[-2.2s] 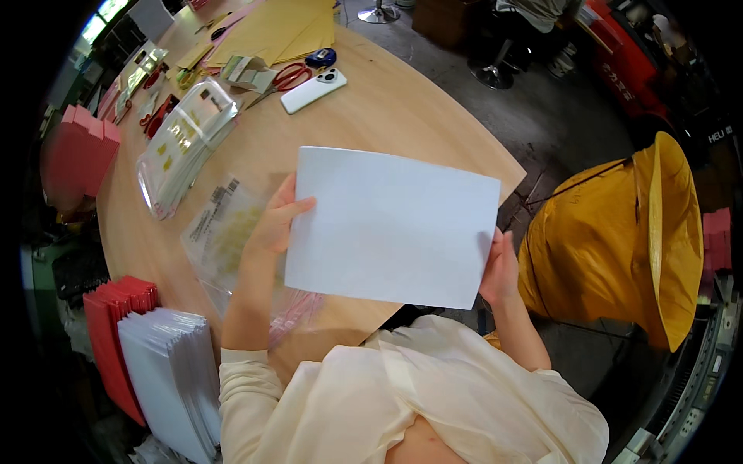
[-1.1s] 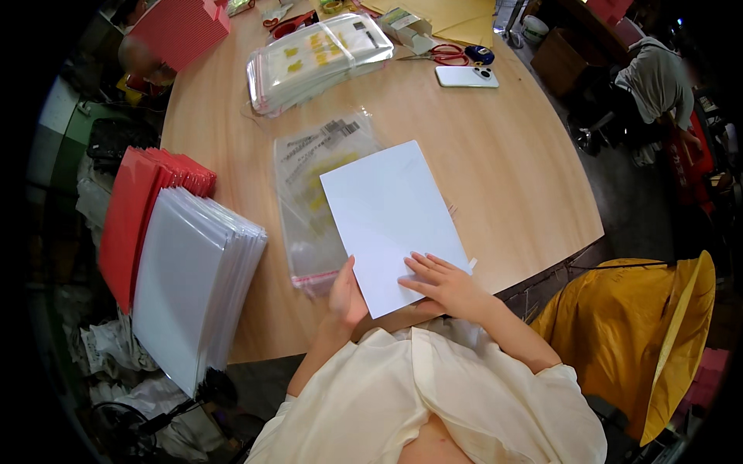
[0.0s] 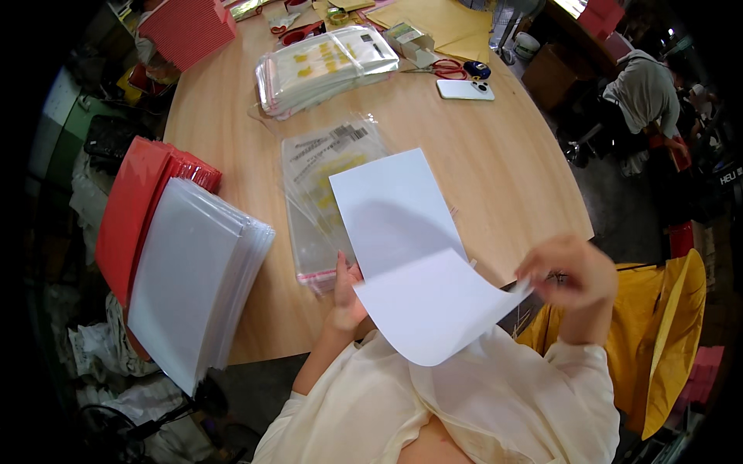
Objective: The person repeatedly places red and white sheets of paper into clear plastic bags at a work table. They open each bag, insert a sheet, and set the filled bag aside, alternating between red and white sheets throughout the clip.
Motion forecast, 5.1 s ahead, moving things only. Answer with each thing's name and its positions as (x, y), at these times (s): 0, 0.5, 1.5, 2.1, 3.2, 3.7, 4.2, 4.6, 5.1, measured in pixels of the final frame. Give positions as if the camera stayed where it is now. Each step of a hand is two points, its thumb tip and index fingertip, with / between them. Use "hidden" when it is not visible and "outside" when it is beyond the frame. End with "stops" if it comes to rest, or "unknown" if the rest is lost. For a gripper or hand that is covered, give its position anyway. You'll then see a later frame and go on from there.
stack of white paper sheets: (398, 226) (402, 230) (421, 187) (417, 202) (492, 225) (495, 226) (514, 239) (471, 281) (459, 271)
left hand: (338, 260)/(379, 244) (385, 268)/(383, 255) (345, 203)/(337, 164) (361, 201)/(335, 172) (369, 258)/(362, 237) (368, 264)/(362, 235) (363, 251)/(364, 236) (373, 237)/(369, 236) (371, 251)/(372, 243)
right hand: (532, 280)/(518, 277) (385, 163)/(383, 159) (492, 186)/(490, 170) (468, 216)/(470, 197) (527, 255)/(519, 251) (531, 260)/(522, 256) (547, 279)/(536, 272) (523, 302)/(516, 289) (507, 298)/(500, 290)

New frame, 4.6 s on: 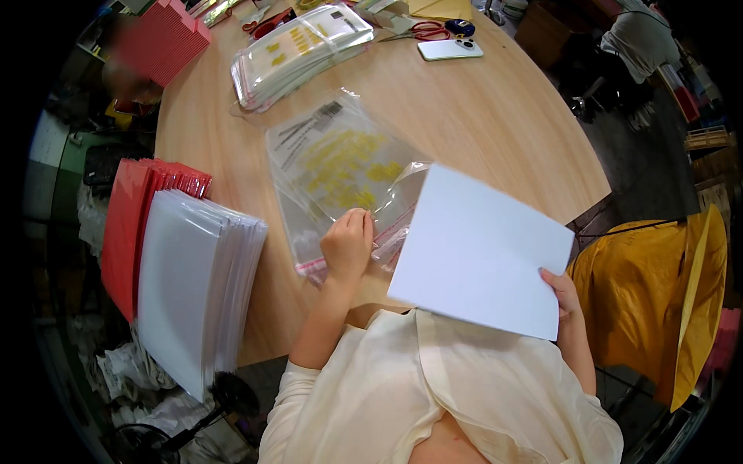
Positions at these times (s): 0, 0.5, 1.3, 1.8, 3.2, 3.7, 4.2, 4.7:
stack of white paper sheets: (483, 252) (469, 242) (458, 243) (462, 243) (448, 234) (460, 211) (297, 6) outside
clear plastic bag with yellow print: (358, 176) (356, 176) (347, 179) (344, 175) (361, 188) (363, 178) (354, 155) (325, 123)
left hand: (369, 216)/(364, 216) (368, 231)/(368, 223) (359, 255)/(344, 242) (361, 253)/(360, 245) (399, 268)/(406, 270) (394, 225)/(406, 215) (275, 109)/(274, 106) (210, 62)/(195, 43)
right hand: (541, 270)/(533, 255) (524, 267)/(516, 258) (512, 270)/(508, 258) (516, 268)/(512, 257) (509, 258)/(505, 245) (546, 214)/(528, 202) (428, 78)/(420, 35) (407, 5)/outside

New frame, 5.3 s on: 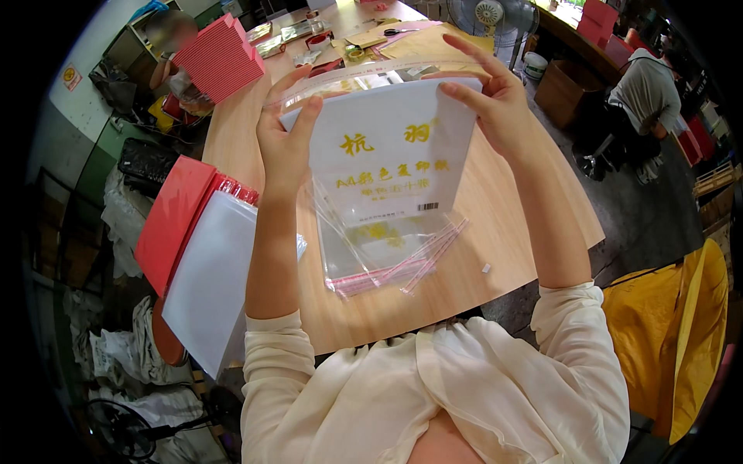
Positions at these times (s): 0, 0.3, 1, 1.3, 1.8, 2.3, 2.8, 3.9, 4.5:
stack of white paper sheets: (387, 157) (384, 162) (378, 162) (385, 196) (398, 220) stops
clear plastic bag with yellow print: (387, 157) (383, 162) (376, 163) (382, 200) (397, 223) (397, 226) (397, 226) (402, 229) (403, 229)
thin adhesive backing strip: hidden hidden hidden hidden hidden hidden hidden (488, 273) (536, 321)
left hand: (318, 95)/(308, 74) (319, 117)/(322, 112) (320, 129)/(315, 119) (356, 239)/(352, 230) (367, 292)/(358, 288) (377, 304)/(366, 288) (375, 309)/(368, 288) (369, 299)/(368, 295) (368, 298)/(367, 296)
right hand: (444, 85)/(443, 42) (437, 105)/(428, 94) (425, 111)/(415, 92) (458, 190)/(441, 177) (451, 263)/(444, 254) (391, 299)/(387, 288) (378, 304)/(382, 298) (519, 256)/(520, 255) (538, 314)/(537, 308)

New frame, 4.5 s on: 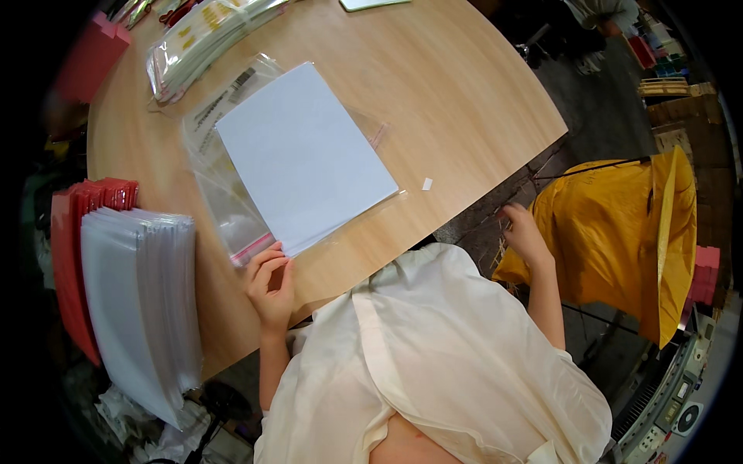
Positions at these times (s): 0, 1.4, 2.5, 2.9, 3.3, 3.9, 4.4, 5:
stack of white paper sheets: (305, 157) (299, 153) (305, 148) (280, 94) (180, 139) (126, 204) (228, 220) (135, 365)
clear plastic bag with yellow print: (306, 159) (299, 153) (305, 148) (279, 95) (177, 140) (123, 207) (225, 223) (134, 367)
left hand: (288, 262)/(286, 260) (289, 244)/(263, 226) (275, 167)/(266, 156) (243, 167)/(217, 145) (193, 230)/(162, 217) (158, 294)/(137, 288) (158, 322)/(124, 272) (136, 420)/(124, 406)
right hand: (503, 227)/(501, 220) (395, 184)/(405, 157) (358, 215)/(364, 172) (408, 144)/(416, 109) (348, 172)/(324, 126) (298, 195)/(273, 146) (307, 119)/(277, 112) (113, 326)/(114, 320)

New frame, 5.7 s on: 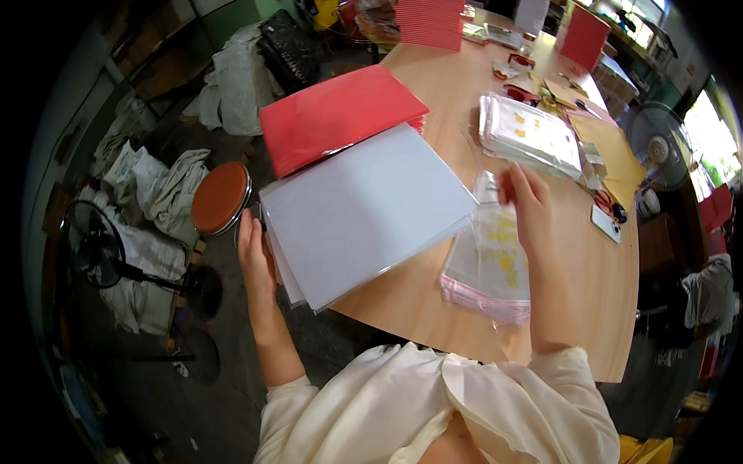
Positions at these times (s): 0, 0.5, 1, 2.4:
left hand: (267, 225)/(245, 210) (278, 215)/(270, 195) (271, 212)/(284, 204) (312, 319)/(293, 305)
right hand: (503, 170)/(488, 183) (431, 179)/(432, 161) (426, 172)/(420, 168) (570, 203)/(566, 188)

